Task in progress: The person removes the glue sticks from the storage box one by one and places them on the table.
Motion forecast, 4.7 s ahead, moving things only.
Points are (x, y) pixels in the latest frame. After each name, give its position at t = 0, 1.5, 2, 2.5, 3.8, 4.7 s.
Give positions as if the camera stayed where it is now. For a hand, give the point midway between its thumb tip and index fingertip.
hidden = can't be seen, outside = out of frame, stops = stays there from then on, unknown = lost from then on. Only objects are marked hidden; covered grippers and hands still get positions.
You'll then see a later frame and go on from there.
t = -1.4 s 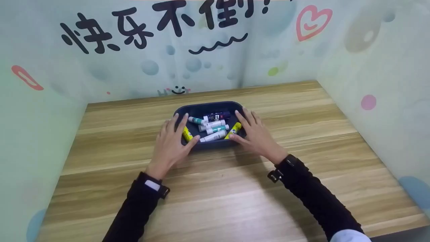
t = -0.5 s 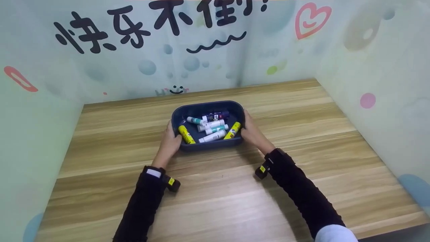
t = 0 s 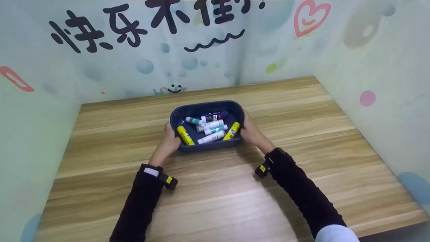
dark blue storage box: (207, 126) (217, 148) stops
purple glue stick: (212, 118) (212, 118) (212, 118) (224, 138) (263, 126) (278, 144)
left hand: (172, 125) (181, 147) stops
right hand: (240, 114) (254, 133) (235, 131) (234, 131) (255, 109) (271, 132)

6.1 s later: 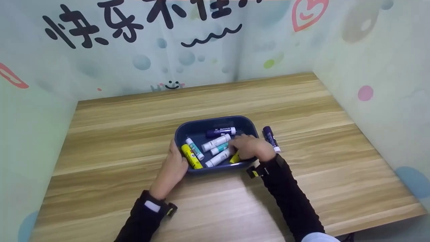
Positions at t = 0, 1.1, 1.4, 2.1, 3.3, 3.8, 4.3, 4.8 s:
yellow glue stick: (237, 156) (272, 132) (271, 138) (268, 141) stops
teal and white glue stick: (222, 148) (222, 148) (222, 148) (222, 148) (220, 151) (246, 127) (275, 130) (274, 138)
right hand: (235, 151) (264, 123) (262, 127) (265, 116) (218, 148) (243, 124) (272, 128) (273, 133)

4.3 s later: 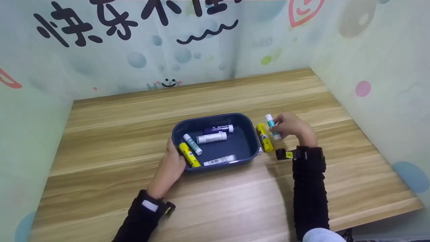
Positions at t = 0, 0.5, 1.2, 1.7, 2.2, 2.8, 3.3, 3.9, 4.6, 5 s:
white glue stick: (212, 138) (212, 138) (212, 138) (212, 138) (209, 141) (214, 137) (246, 117) (286, 121) (282, 132) (280, 133)
right hand: (269, 125) (270, 129) (249, 110) (212, 136) (211, 140) (214, 131) (244, 109) (286, 115) (282, 131) (280, 129)

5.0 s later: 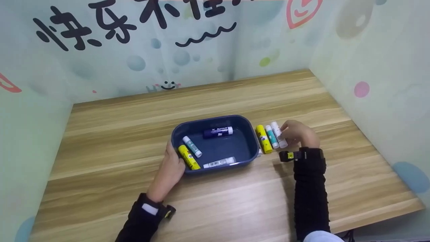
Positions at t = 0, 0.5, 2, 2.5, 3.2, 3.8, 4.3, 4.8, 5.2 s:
dark blue storage box: (215, 145) (215, 144) (210, 137) (207, 127) (206, 122) (208, 126) (209, 130) stops
white glue stick: (219, 163) (219, 163) (219, 163) (219, 163) (219, 163) (219, 163) (219, 163) (211, 141) (203, 129)
left hand: (173, 143) (172, 143) (169, 136) (169, 125) (170, 121) (186, 119) (212, 131) (209, 138) (201, 126)
right hand: (279, 130) (268, 122) (242, 117) (241, 114) (241, 111) (243, 117) (247, 121) stops

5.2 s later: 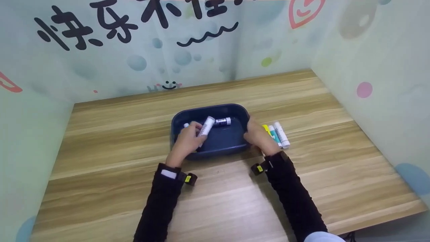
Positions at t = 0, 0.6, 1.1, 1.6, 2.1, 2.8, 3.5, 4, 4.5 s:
white glue stick: (205, 130) (161, 141) (143, 157) (137, 160) stops
yellow glue stick: (183, 143) (183, 143) (183, 143) (183, 143) (183, 143) (179, 140) (176, 138) (158, 148) (156, 155)
left hand: (202, 127) (163, 140) (144, 159) (141, 130) (187, 126) (194, 137) (179, 123) (160, 135) (156, 142)

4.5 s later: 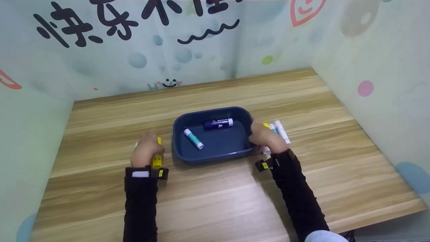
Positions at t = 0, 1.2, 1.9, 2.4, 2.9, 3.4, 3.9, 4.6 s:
teal and white glue stick: (193, 139) (193, 139) (195, 139) (196, 139) (192, 138) (178, 135) (155, 137) (149, 149)
left hand: (157, 140) (197, 130) (198, 133) (198, 130) (195, 125) (181, 121) (158, 124) (150, 138)

